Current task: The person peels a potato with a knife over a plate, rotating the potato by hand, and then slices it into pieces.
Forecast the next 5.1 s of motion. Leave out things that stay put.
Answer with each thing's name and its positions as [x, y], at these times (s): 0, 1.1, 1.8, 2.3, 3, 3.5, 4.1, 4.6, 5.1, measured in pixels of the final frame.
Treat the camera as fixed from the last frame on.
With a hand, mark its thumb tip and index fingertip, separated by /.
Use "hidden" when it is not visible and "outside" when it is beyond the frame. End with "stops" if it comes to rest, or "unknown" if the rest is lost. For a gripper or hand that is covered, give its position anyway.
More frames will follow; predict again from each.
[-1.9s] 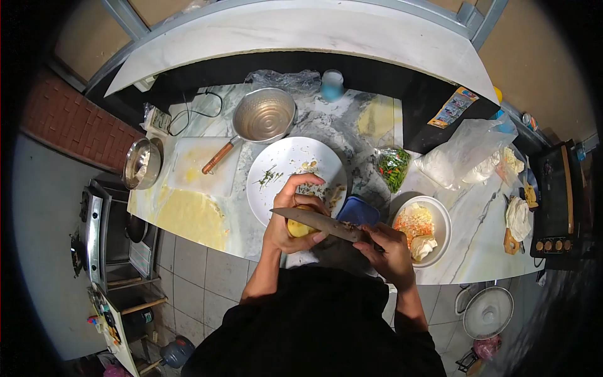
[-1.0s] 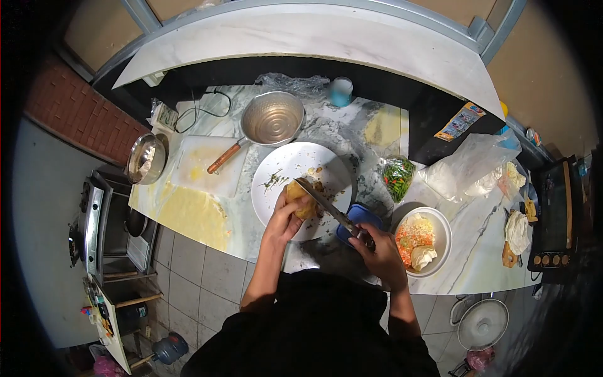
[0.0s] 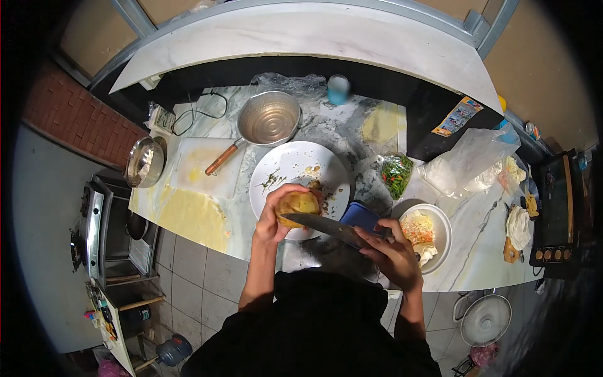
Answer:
yellow potato: [297, 207] [285, 210] [286, 214] [288, 216] [297, 218] [298, 206] [291, 195] [288, 195] [286, 196]
kitchen knife: [336, 229] [343, 229] [346, 231] [345, 228] [347, 218] [357, 205] [342, 223] [339, 223] [335, 225]
left hand: [270, 201]/[306, 186] [300, 232]/[298, 197] [300, 232]/[299, 204] [304, 227]/[303, 203] [317, 228]/[311, 200] [310, 224]/[293, 189] [269, 194]/[282, 173] [307, 221]/[284, 176] [303, 222]/[280, 176]
right hand: [364, 253]/[361, 231] [374, 251]/[374, 230] [376, 250]/[377, 230] [374, 250]/[375, 229] [374, 242]/[376, 222] [378, 235]/[382, 212] [368, 245]/[367, 223] [366, 247]/[364, 224] [363, 247]/[361, 225]

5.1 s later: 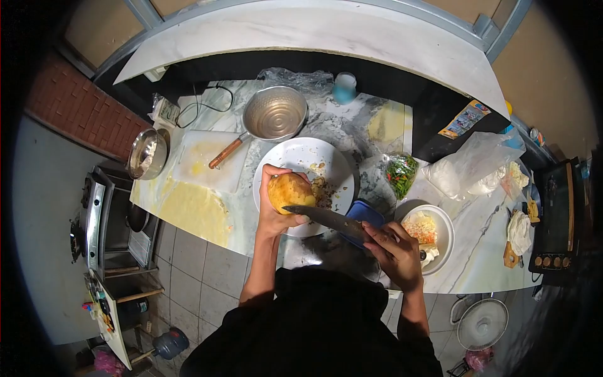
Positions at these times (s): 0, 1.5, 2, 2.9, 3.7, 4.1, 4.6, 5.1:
yellow potato: [291, 192] [297, 184] [296, 187] [302, 191] [304, 194] stops
kitchen knife: [340, 222] [337, 220] [337, 220] [336, 226] [327, 228] [328, 226] [328, 226] [334, 224]
left hand: [308, 218]/[286, 171] [311, 217]/[288, 158] [309, 217]/[285, 165] [316, 231]/[292, 168] [308, 235]/[299, 168] [312, 235]/[301, 169] [309, 230]/[297, 173] [316, 227]/[308, 174]
right hand: [367, 246]/[366, 224] [362, 244]/[364, 222] [361, 244]/[364, 223] [363, 248]/[363, 227] [353, 250]/[355, 228] [355, 248]/[356, 227] [355, 246]/[356, 226] [360, 246]/[362, 224]

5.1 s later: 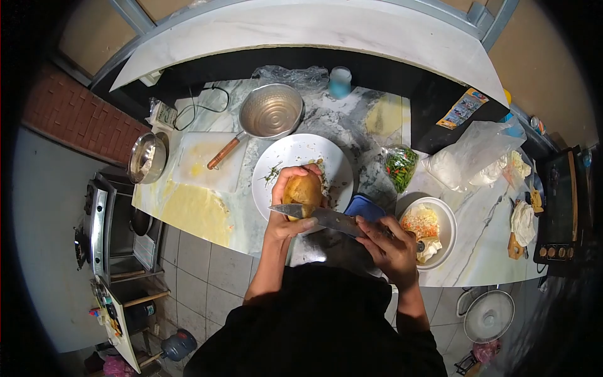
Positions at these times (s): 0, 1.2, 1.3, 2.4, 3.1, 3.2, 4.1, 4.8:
yellow potato: [301, 194] [304, 196] [305, 197] [304, 203] [302, 209] [301, 210] [305, 200] [313, 192]
kitchen knife: [332, 220] [332, 221] [332, 223] [330, 224] [327, 232] [327, 231] [340, 198] [321, 220]
left hand: [313, 224]/[303, 170] [314, 226]/[306, 173] [315, 231]/[312, 175] [315, 238]/[308, 191] [312, 244]/[312, 199] [311, 244]/[310, 204] [289, 189]/[306, 170] [315, 230]/[317, 163]
right hand: [359, 241]/[359, 219] [362, 240]/[361, 219] [363, 241]/[361, 221] [363, 241]/[361, 220] [360, 247]/[357, 227] [360, 246]/[359, 226] [363, 227]/[364, 206] [347, 240]/[344, 216]

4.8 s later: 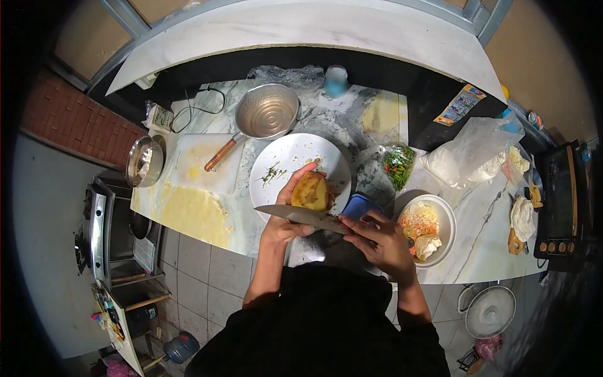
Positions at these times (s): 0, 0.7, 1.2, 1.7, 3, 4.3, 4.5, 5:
left hand: [313, 230]/[314, 163] [319, 231]/[314, 167] [320, 228]/[316, 171] [322, 235]/[320, 170] [332, 227]/[324, 175] [335, 230]/[322, 182] [336, 230]/[320, 184] [332, 233]/[317, 194]

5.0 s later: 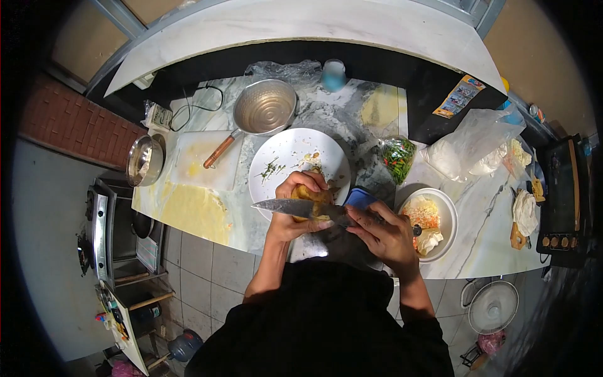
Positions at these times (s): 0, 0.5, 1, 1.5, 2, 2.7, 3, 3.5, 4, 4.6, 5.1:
yellow potato: [309, 197] [309, 200] [303, 198] [303, 201] [303, 212] [292, 187] [297, 183] [301, 188] [303, 190] [309, 194] [311, 194]
kitchen knife: [320, 210] [319, 217] [316, 212] [316, 211] [313, 199] [326, 177] [308, 207] [302, 216] [305, 217] [307, 221] [306, 223]
left hand: [330, 228]/[315, 188] [325, 232]/[320, 196] [322, 227]/[317, 193] [320, 226]/[319, 197] [321, 210]/[311, 162] [277, 192]/[285, 164] [311, 221]/[297, 157] [314, 239]/[304, 161] [320, 237]/[304, 164] [322, 241]/[314, 170] [321, 247]/[315, 169]
right hand: [349, 230]/[348, 208] [347, 234]/[345, 212] [344, 229]/[342, 208] [344, 228]/[342, 206] [342, 221]/[337, 198] [349, 205]/[348, 183] [336, 225]/[331, 203] [333, 233]/[327, 209] [335, 233]/[329, 209] [337, 237]/[331, 213] [335, 239]/[329, 215]

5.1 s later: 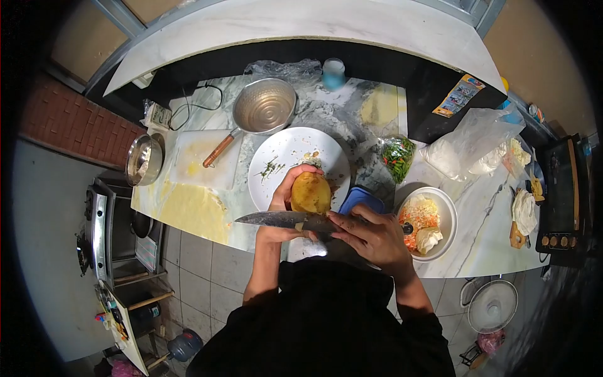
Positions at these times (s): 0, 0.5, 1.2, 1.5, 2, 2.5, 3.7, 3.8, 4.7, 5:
yellow potato: [311, 193] [312, 193] [313, 193] [313, 193] [313, 195] [313, 197] [314, 205] [315, 207] [303, 200] [294, 198]
kitchen knife: [306, 221] [307, 220] [307, 214] [309, 209] [310, 209] [309, 217] [310, 214] [309, 211] [310, 180] [300, 183]
left hand: [321, 246]/[315, 167] [322, 240]/[315, 170] [328, 229]/[319, 172] [327, 223]/[317, 173] [329, 226]/[317, 176] [331, 230]/[324, 180] [334, 225]/[330, 194] [335, 223]/[332, 197] [322, 209]/[310, 177] [314, 212]/[296, 174]
right hand: [336, 238]/[330, 214] [338, 234]/[334, 212] [339, 232]/[334, 208] [340, 229]/[335, 205] [341, 227]/[336, 205] [339, 232]/[333, 209] [340, 229]/[334, 205] [340, 227]/[334, 202] [333, 205]/[333, 183] [328, 207]/[325, 187]

